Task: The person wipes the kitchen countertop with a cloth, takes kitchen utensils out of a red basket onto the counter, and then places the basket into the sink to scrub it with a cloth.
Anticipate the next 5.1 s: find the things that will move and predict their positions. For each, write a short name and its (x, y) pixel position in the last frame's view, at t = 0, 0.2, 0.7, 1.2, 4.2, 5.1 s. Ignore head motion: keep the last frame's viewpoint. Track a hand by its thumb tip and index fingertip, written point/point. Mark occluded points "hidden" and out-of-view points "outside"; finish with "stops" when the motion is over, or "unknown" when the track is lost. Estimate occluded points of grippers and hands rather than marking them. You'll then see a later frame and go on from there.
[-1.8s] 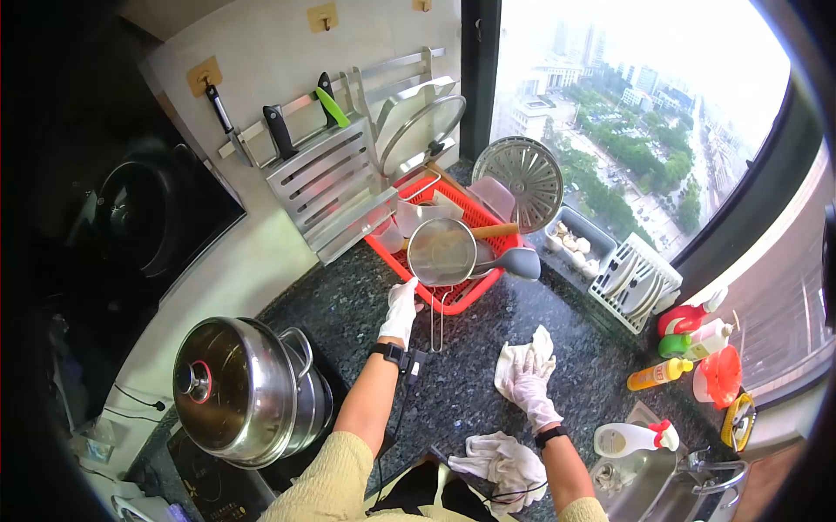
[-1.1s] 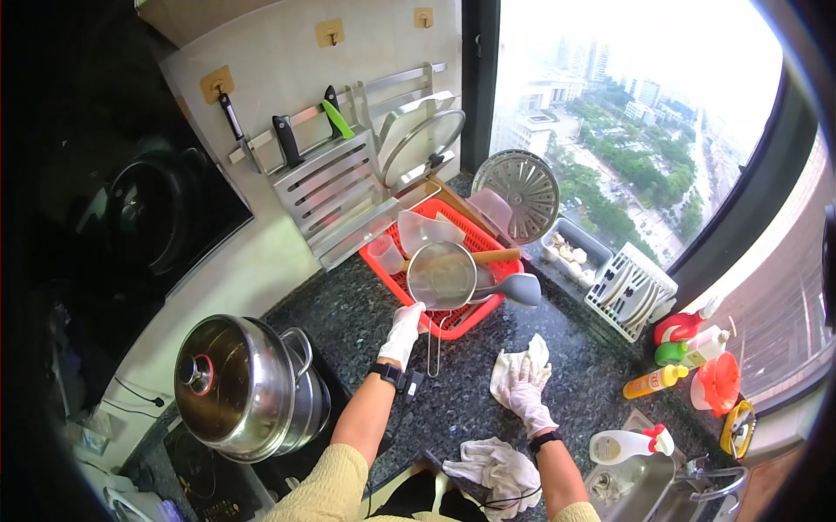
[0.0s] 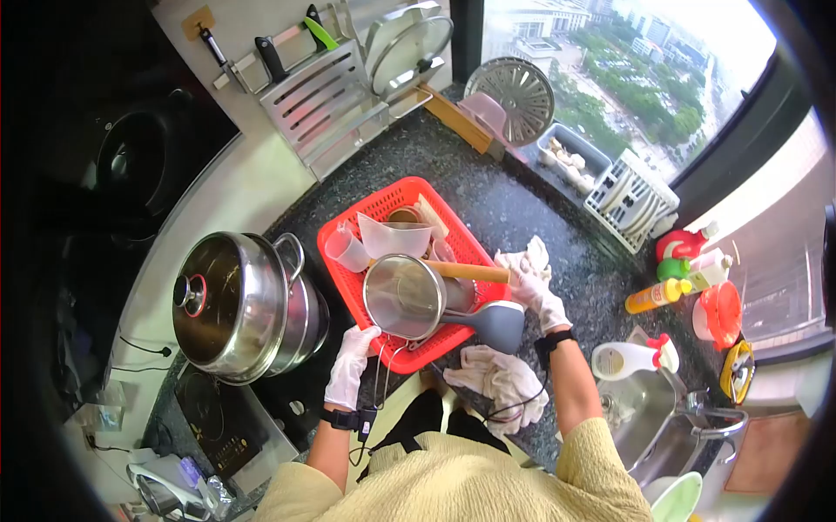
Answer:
red plastic basket: (409, 273) (411, 282) (412, 291) (413, 291) (398, 267) hidden
small white cloth: (525, 265) (520, 275) (535, 289) (535, 289) (485, 187) hidden
metal mesh strainer: (404, 296) (403, 306) (398, 313) stops
gray ladle: (494, 325) (492, 337) (485, 350) stops
left hand: (377, 330)/(379, 324) (374, 338)/(377, 333) (368, 343)/(369, 340) (370, 343)/(373, 344) (376, 346)/(375, 351) unknown
right hand: (516, 275)/(522, 257) (528, 279)/(533, 264) (578, 425)/(581, 399) (589, 249)/(581, 245) (483, 166)/(474, 166) unknown

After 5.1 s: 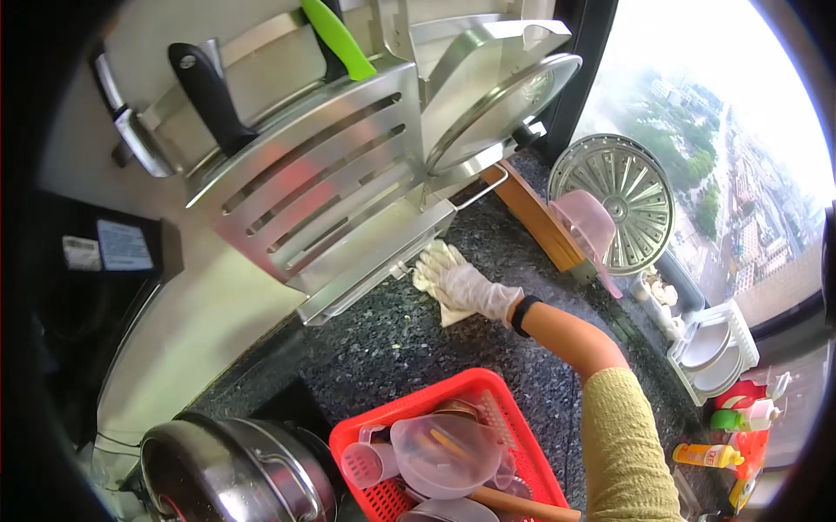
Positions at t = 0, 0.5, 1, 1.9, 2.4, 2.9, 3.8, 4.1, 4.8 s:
red plastic basket: hidden hidden (452, 471) (452, 469) (454, 471) (457, 475) (462, 471) (467, 423) (486, 346)
small white cloth: hidden hidden (586, 350) (532, 330) (494, 349) (542, 380) (598, 357) (643, 399) (558, 413)
metal mesh strainer: (447, 513) (447, 513) (447, 513) (447, 513) (447, 513) (447, 513) (455, 518) (467, 466) (500, 379)
gray ladle: outside outside outside outside outside outside outside (576, 480) (605, 387)

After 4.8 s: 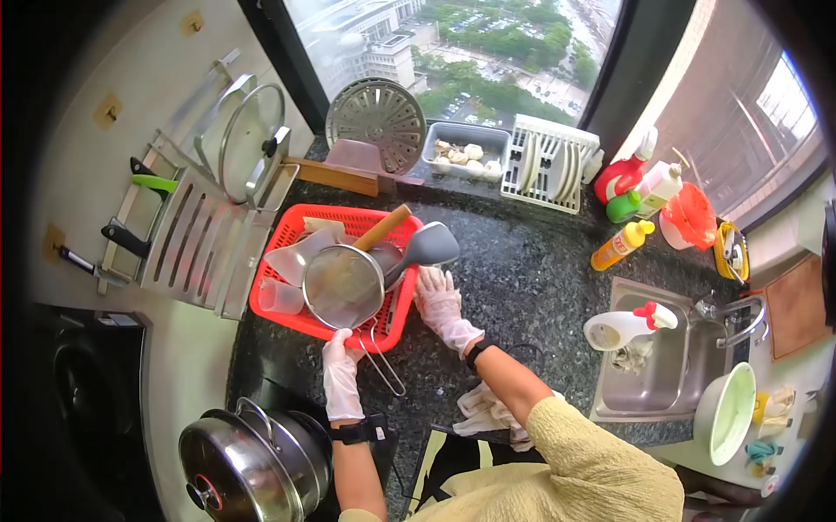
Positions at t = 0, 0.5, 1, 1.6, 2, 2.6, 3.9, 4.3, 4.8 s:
red plastic basket: (336, 274) (340, 262) (343, 251) stops
small white cloth: (430, 290) (539, 277) (504, 302) (537, 306) (532, 297) (604, 280) (552, 237) (590, 245) (664, 287)
white spray bottle with red trigger: (620, 328) (620, 328) (620, 328) (620, 328) (628, 322) (493, 278) (490, 269) stops
yellow-orange detergent bottle: (619, 245) (619, 245) (619, 245) (619, 245) (619, 245) (619, 245) (619, 245) (630, 233) (498, 333)
metal mesh strainer: (344, 286) (345, 277) (350, 265) stops
gray ladle: (427, 247) (429, 241) (431, 221) stops
left hand: (347, 330)/(347, 323) (349, 318)/(354, 318) (347, 320)/(355, 319) (630, 357)/(625, 307) (646, 310)/(638, 296) (518, 266)/(500, 250) (643, 258)/(631, 213) (655, 247)/(649, 214) (525, 337)/(507, 313)
right hand: (420, 295)/(421, 272) (540, 268)/(536, 263) (502, 315)/(507, 292) (539, 326)/(539, 302) (540, 318)/(538, 298) (606, 294)/(600, 276) (547, 248)/(548, 227) (582, 252)/(585, 233) (660, 285)/(661, 278)

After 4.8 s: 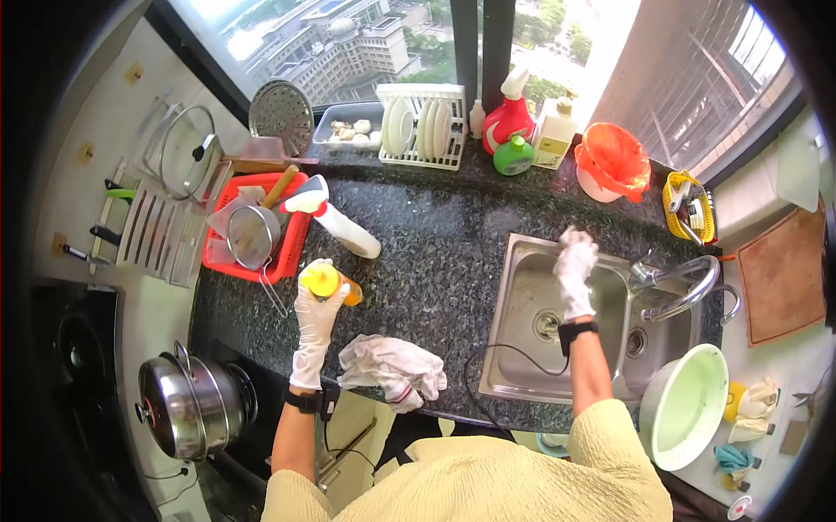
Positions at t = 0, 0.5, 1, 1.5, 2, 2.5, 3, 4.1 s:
small white cloth: (576, 244) (482, 284) (545, 375) (591, 365) (609, 321) (613, 317) (603, 313) (614, 314)
left hand: (345, 287)/(324, 264) (354, 276)/(335, 254) (352, 275)/(329, 254) (481, 335)/(489, 327) (621, 324)/(615, 326) (611, 295)/(609, 304) (607, 304)/(608, 305) (615, 322)/(617, 306)
right hand: (568, 241)/(573, 235) (481, 298)/(470, 287) (563, 372)/(554, 359) (617, 352)/(593, 342) (656, 278)/(651, 280) (644, 252)/(640, 258) (616, 310)/(600, 302) (613, 297)/(612, 305)

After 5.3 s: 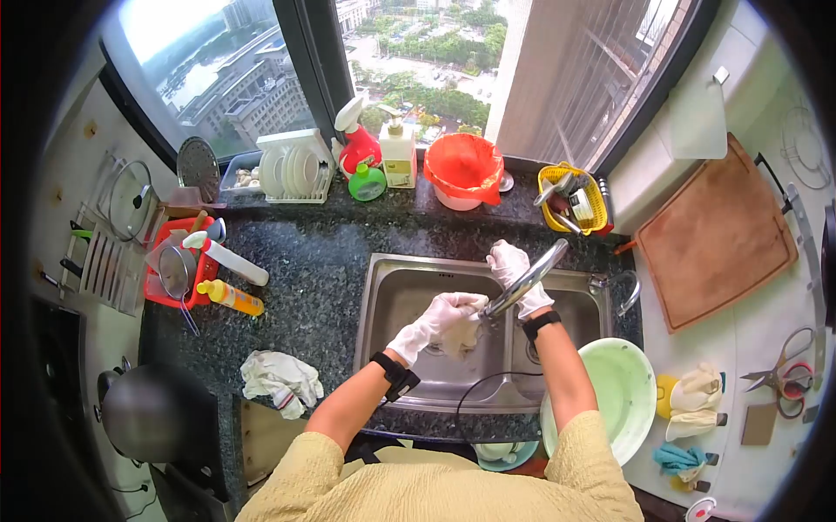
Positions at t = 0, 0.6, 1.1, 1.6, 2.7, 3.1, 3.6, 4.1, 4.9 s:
small white cloth: (460, 330) (455, 327) (429, 333) (417, 329) (442, 330) (448, 331) (437, 349) (428, 358) (385, 363)
left hand: (476, 312)/(484, 300) (465, 305)/(474, 291) (416, 329)/(429, 323) (416, 318)/(421, 335) (443, 329)/(446, 335) (449, 327)/(454, 330) (435, 336)/(449, 353) (423, 365)/(425, 364) (319, 334)/(333, 341)
right hand: (492, 255)/(496, 253) (494, 275)/(496, 263) (416, 345)/(432, 316) (424, 330)/(419, 321) (443, 316)/(441, 321) (442, 319)/(440, 328) (441, 337)/(433, 343) (432, 349)/(436, 345) (385, 348)/(388, 349)

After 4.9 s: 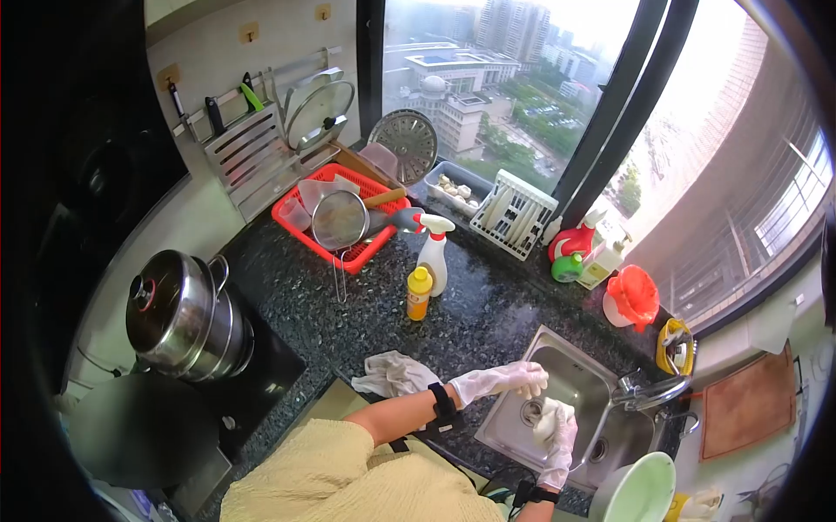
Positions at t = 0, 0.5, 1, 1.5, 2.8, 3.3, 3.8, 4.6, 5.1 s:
small white cloth: (550, 418) (533, 399) (496, 404) (499, 375) (435, 367) (469, 367) (460, 362) (454, 363) (452, 365)
metal mesh strainer: (340, 219) (340, 219) (340, 219) (340, 219) (363, 301) stops
gray ladle: (404, 219) (404, 219) (404, 219) (404, 219) (404, 219) (404, 219) (403, 220) (404, 230) (376, 165)
left hand: (544, 378)/(539, 387) (529, 393)/(537, 390) (530, 420)/(530, 411) (362, 304)/(373, 312) (326, 349)/(335, 360) (319, 331)/(317, 322) (351, 248)/(342, 229) (341, 236)/(346, 226) (316, 220)/(314, 215)
right hand: (559, 406)/(557, 407) (541, 407)/(550, 395) (518, 390)/(510, 375) (513, 367)/(506, 352) (419, 367)/(418, 349) (481, 349)/(469, 345) (485, 346)/(465, 344) (478, 347)/(459, 344) (472, 344)/(454, 346)

